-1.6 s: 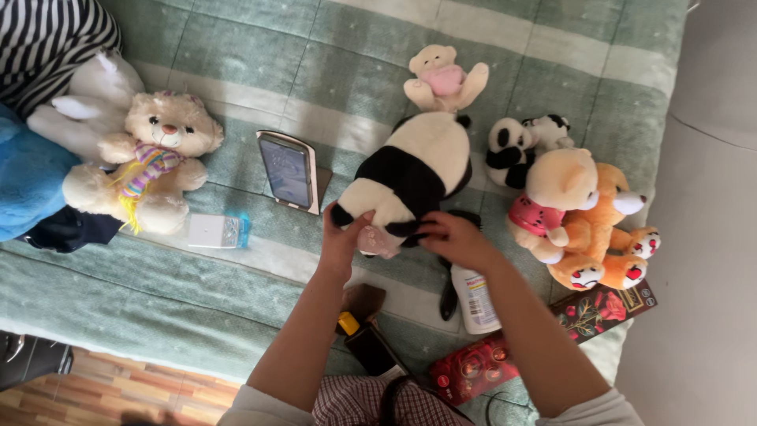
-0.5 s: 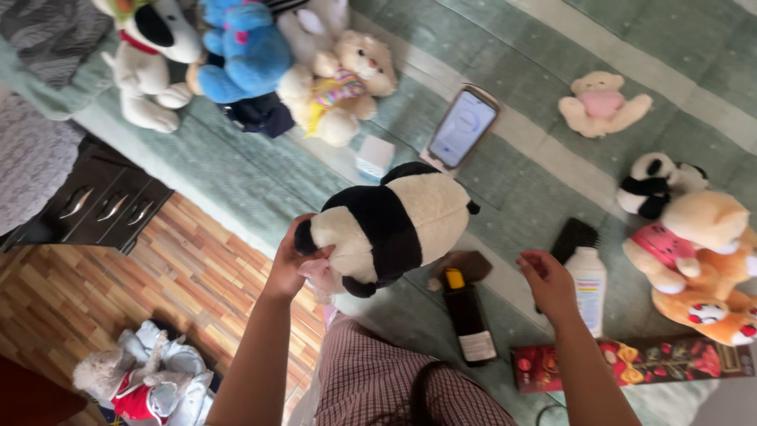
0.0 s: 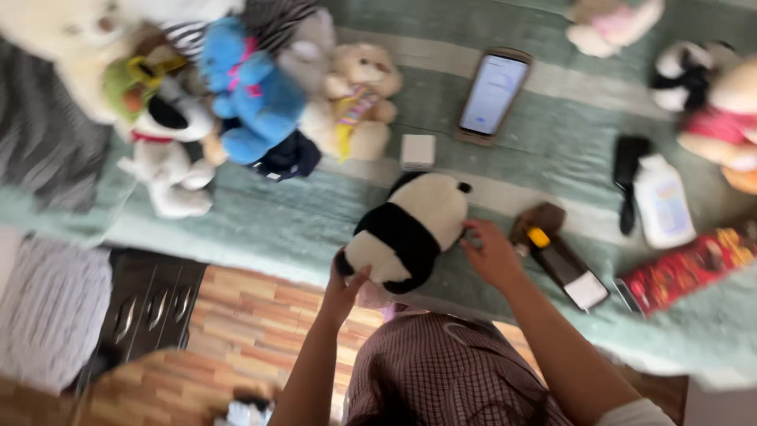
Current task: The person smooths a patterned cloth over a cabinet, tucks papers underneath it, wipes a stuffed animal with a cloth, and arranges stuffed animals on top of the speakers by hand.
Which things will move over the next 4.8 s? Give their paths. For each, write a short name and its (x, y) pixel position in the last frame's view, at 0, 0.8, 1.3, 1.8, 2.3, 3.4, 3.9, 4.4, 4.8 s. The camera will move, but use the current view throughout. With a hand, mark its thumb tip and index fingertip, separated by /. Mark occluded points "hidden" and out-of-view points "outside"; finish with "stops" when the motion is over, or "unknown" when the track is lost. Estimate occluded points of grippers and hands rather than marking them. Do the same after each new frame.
large panda plush: (402, 233) (267, 189) (458, 234) (426, 247) stops
left hand: (367, 273)/(351, 249) (293, 276)/(294, 261) (425, 259)/(392, 233) (380, 253)/(374, 226) (419, 321)/(434, 303) outside outside outside outside
right hand: (463, 244)/(466, 224) (587, 266)/(604, 248) (579, 250)/(592, 228) (540, 302)/(555, 287) (512, 402)/(551, 398) outside outside outside outside

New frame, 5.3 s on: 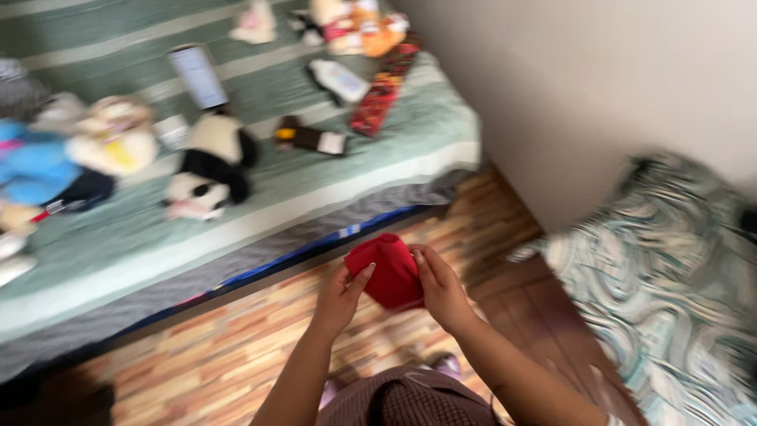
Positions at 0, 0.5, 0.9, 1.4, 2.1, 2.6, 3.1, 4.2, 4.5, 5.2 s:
large panda plush: (209, 166) (209, 166) (209, 166) (228, 164) (146, 184) (121, 187) (111, 179) (143, 192) (148, 192) (139, 159)
red cloth: (388, 272) (264, 289) (277, 179) (193, 178) (188, 162) (194, 144) (156, 167) (268, 174) (193, 138) (138, 173)
left hand: (371, 267)/(375, 256) (217, 312)/(225, 306) (196, 246)/(202, 252) (218, 217)/(233, 218) (174, 230)/(157, 213) (124, 235)/(126, 226) (140, 238)/(143, 216) (167, 250)/(176, 236) (169, 237)/(148, 219) (117, 206)/(149, 211)
right hand: (421, 256)/(405, 252) (284, 293)/(292, 271) (294, 187)/(295, 177) (223, 215)/(195, 202) (224, 180)/(206, 177) (215, 168)/(219, 163) (209, 187)/(175, 175) (293, 178)/(278, 188) (224, 150)/(212, 138) (183, 214)/(154, 197)

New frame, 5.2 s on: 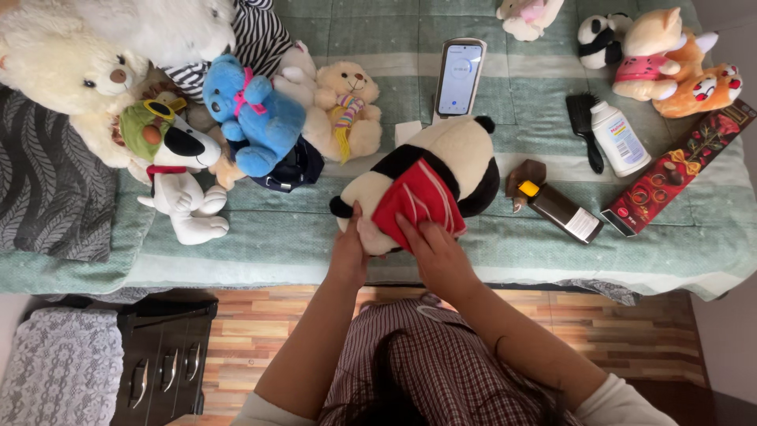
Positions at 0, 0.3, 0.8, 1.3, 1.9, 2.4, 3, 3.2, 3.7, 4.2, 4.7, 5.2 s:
large panda plush: (420, 180) (384, 176) (391, 177) (388, 188) (420, 226) (403, 227) (543, 283) (678, 382) outside hidden hidden hidden
red cloth: (418, 204) (488, 227) (449, 230) (480, 211) (528, 222) (490, 186) (464, 188) stops
left hand: (355, 206)/(374, 213) (335, 216)/(354, 213) (334, 216)/(345, 208) (330, 213)/(341, 204) (360, 243)/(359, 242) (338, 245)/(340, 241) (459, 312)/(454, 289) (567, 418)/(564, 361) outside unknown
right hand: (422, 251)/(406, 223) (493, 235)/(487, 205) (466, 253)/(456, 232) (491, 239)/(480, 212) (529, 227)/(526, 205) (490, 219)/(501, 191) (534, 339)/(541, 313) outside/(677, 410) outside unknown

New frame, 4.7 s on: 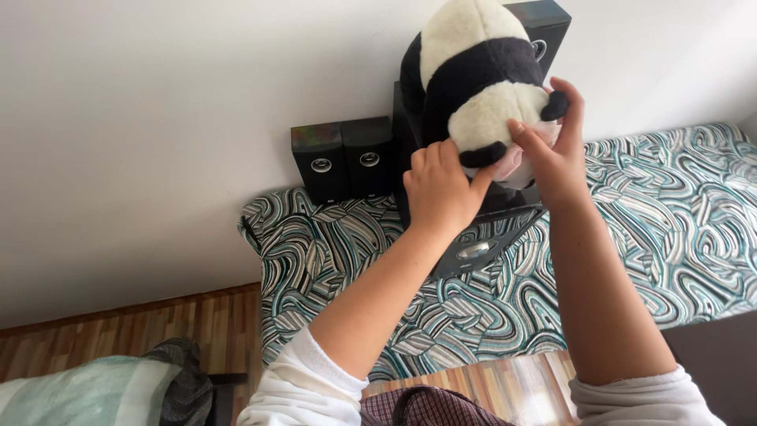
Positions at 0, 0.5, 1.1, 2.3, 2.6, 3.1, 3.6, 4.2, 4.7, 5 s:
large panda plush: (483, 89) (438, 49) stops
left hand: (495, 170)/(453, 145) (473, 149)/(423, 122) (257, 410)/(240, 402) outside outside outside outside outside outside outside
right hand: (514, 128)/(554, 81) (511, 112)/(570, 71) (301, 391)/(284, 377) outside outside outside outside outside outside outside

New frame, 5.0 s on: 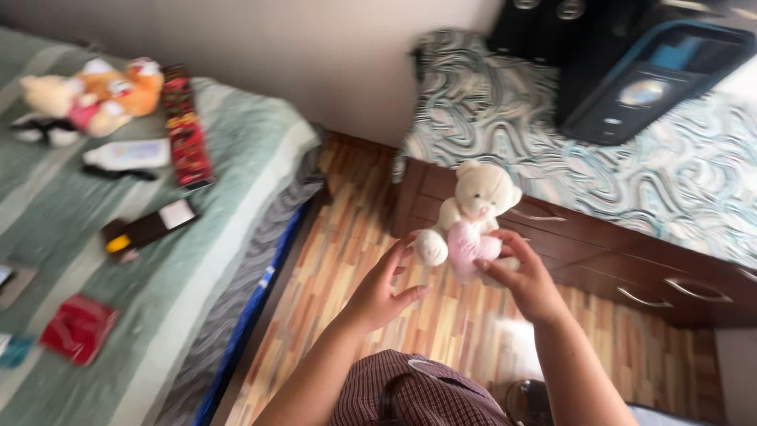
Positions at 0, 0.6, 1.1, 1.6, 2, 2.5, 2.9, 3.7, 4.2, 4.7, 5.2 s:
small white teddy with pink heart: (471, 222) (745, 48) outside outside outside outside outside hidden hidden hidden hidden
left hand: (429, 290)/(416, 234) (478, 141)/(482, 119) (522, 41)/(527, 23) (553, 38)/(554, 24) (557, 44)/(556, 31) (557, 40)/(555, 29) (523, 51)/(521, 34) (254, 346)/(242, 336) (188, 362)/(177, 355) (109, 190)/(104, 187) (96, 184)/(93, 183)
right hand: (482, 265)/(487, 238) (692, 125)/(730, 101) outside outside outside outside outside (328, 275)/(311, 269) (239, 252)/(222, 248) (189, 121)/(172, 112) (181, 120)/(156, 104)

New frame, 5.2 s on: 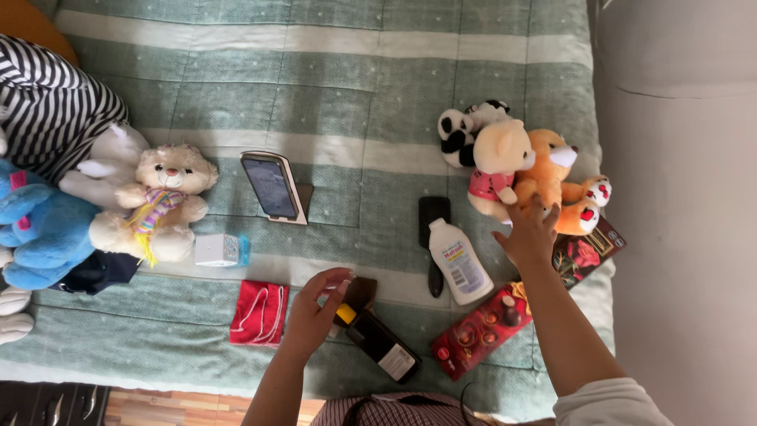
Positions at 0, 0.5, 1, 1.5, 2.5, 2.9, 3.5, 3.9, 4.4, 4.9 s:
cream plush with pink-red shirt: (499, 168) (495, 166) (349, 342) outside outside outside outside outside outside outside
orange plush bear: (558, 183) (554, 188) (442, 355) outside outside outside outside outside outside hidden
left hand: (343, 286)/(347, 272) (362, 272)/(367, 260) (353, 343)/(364, 285) (271, 373)/(321, 397) outside outside outside outside outside outside
right hand: (495, 237)/(505, 200) (503, 219)/(510, 196) (376, 385)/(370, 367) outside outside outside outside outside outside unknown

